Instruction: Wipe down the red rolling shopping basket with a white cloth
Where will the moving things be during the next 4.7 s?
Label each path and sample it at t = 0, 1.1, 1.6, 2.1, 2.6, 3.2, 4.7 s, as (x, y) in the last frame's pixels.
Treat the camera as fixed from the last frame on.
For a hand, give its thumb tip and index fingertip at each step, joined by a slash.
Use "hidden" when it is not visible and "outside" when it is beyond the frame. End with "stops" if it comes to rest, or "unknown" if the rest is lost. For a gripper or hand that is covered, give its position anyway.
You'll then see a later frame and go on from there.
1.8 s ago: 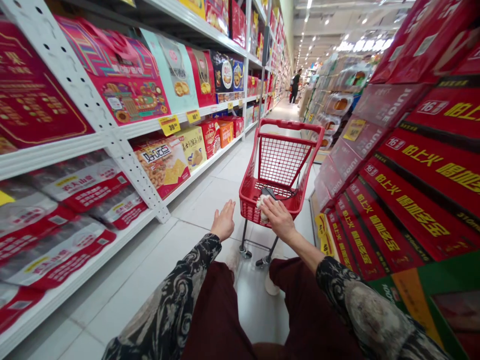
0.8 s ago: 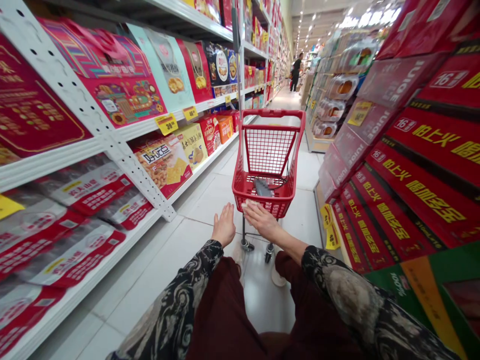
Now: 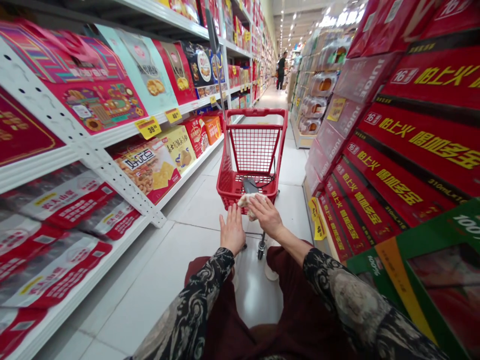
white cloth: (247, 202) (265, 192) (252, 207) (242, 211) (231, 202) (230, 205) (258, 208)
left hand: (239, 229)/(240, 207) (251, 222)/(249, 207) (236, 232)/(235, 211) (232, 229)/(231, 209) (223, 229)/(221, 208) (220, 228)/(217, 208) (259, 222)/(261, 203)
right hand: (254, 214)/(247, 207) (265, 208)/(257, 200) (254, 220)/(245, 216) (243, 222)/(237, 219) (231, 218)/(226, 214) (230, 220)/(225, 217) (266, 220)/(257, 206)

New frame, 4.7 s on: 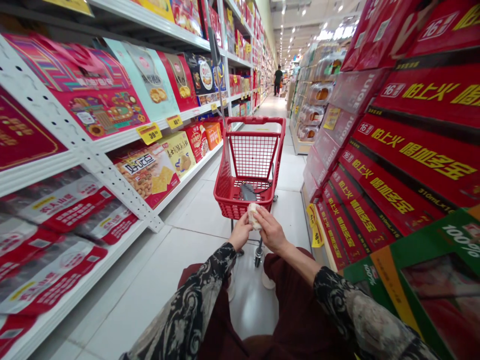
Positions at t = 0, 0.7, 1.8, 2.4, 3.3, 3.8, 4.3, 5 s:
white cloth: (253, 215) (247, 220) (262, 201) (279, 202) (273, 199) (285, 203) (268, 196) (253, 187)
left hand: (254, 229)/(256, 210) (228, 213)/(230, 197) (239, 212)/(242, 198) (243, 212)/(248, 196) (258, 205)/(261, 189) (288, 206)/(286, 199) (266, 200)/(267, 194) (247, 189)/(252, 185)
right hand: (261, 227)/(252, 213) (251, 231)/(243, 227) (265, 200)/(260, 195) (282, 198)/(276, 193) (273, 204)/(273, 189) (286, 213)/(287, 195) (289, 214)/(289, 197) (291, 210)/(285, 203)

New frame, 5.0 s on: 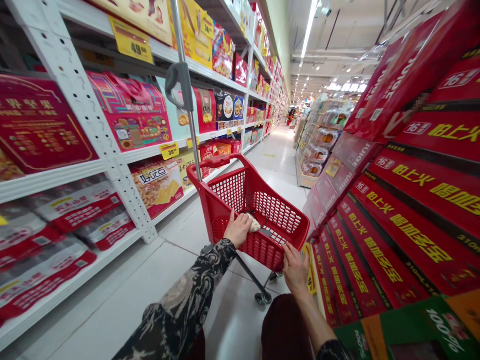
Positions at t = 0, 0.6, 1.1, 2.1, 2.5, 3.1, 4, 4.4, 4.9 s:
white cloth: (253, 224) (221, 197) (238, 215) (266, 237) (273, 239) (296, 258) (286, 252) (289, 255) (273, 248)
left hand: (248, 226)/(254, 221) (215, 201)/(220, 196) (231, 215)/(239, 211) (262, 236)/(267, 230) (266, 243)/(273, 229) (248, 240)/(255, 223) stops
right hand: (287, 254)/(281, 244) (290, 253)/(288, 243) (280, 249)/(275, 235) (281, 260)/(278, 241) (273, 249)/(274, 234) (303, 266)/(302, 252) (292, 258)/(291, 244) (296, 260)/(293, 247) (279, 252)/(279, 237)

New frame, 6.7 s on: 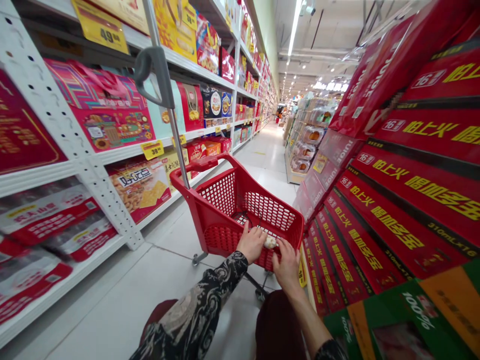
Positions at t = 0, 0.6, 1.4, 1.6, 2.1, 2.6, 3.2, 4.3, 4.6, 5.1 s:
white cloth: (270, 241) (267, 238) (266, 237) (246, 226) (259, 235) (240, 222) (232, 220) (210, 202) (223, 213) (208, 219)
left hand: (263, 239)/(266, 237) (264, 240)/(265, 236) (263, 239)/(266, 234) (246, 228)/(248, 224) (255, 236)/(259, 233) (237, 223)/(242, 221) (228, 221)/(234, 217) (209, 207)/(215, 202) (220, 220)/(228, 215) (203, 217)/(213, 211)
right hand: (277, 252)/(276, 240) (271, 252)/(269, 237) (272, 250)/(271, 236) (270, 252)/(267, 239) (271, 248)/(265, 239) (279, 247)/(271, 241) (279, 246)/(274, 241) (278, 246)/(272, 240) (266, 244)/(265, 232) (207, 233)/(205, 215)

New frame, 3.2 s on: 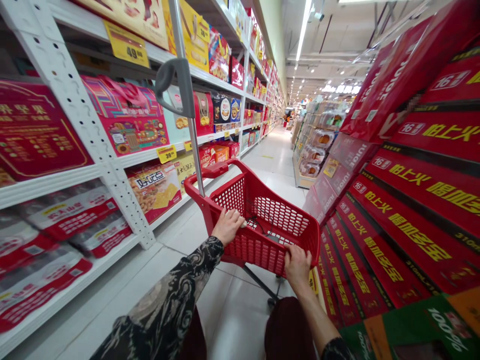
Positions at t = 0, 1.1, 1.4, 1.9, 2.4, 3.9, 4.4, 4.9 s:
white cloth: (242, 223) (221, 205) (233, 216) (220, 222) (205, 199) (198, 240) (196, 205) (201, 216)
left hand: (238, 224)/(244, 221) (220, 210)/(226, 205) (231, 223)/(239, 218) (215, 219)/(224, 214) (187, 235)/(188, 231) (203, 228)/(205, 227) (190, 223)/(190, 222) (191, 241)/(190, 224)
right hand: (289, 252)/(284, 246) (288, 252)/(282, 245) (276, 248)/(275, 236) (218, 235)/(217, 217) (204, 214)/(197, 209) (203, 258)/(192, 236) (198, 217)/(191, 212) (203, 229)/(197, 225)

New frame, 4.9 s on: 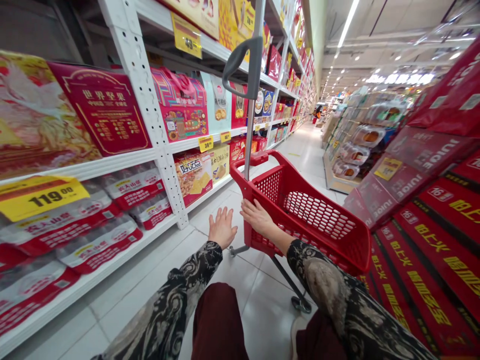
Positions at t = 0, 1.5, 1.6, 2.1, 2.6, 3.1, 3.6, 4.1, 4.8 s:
white cloth: (245, 204) (276, 212) (276, 220) (292, 228) (303, 245) (306, 256) (340, 262) (325, 266) (313, 252)
left hand: (235, 226)/(234, 210) (267, 246)/(266, 228) (273, 249)/(271, 231) (283, 255)/(279, 233) (288, 266)/(286, 242) (307, 272)/(305, 251) (333, 286)/(332, 275) (313, 288)/(312, 262) (300, 278)/(302, 253)
right hand: (245, 217)/(240, 213) (280, 223)/(270, 214) (281, 232)/(272, 223) (298, 240)/(288, 229) (312, 252)/(303, 240) (318, 270)/(309, 253) (344, 278)/(337, 262) (330, 282)/(318, 271) (318, 265)/(307, 254)

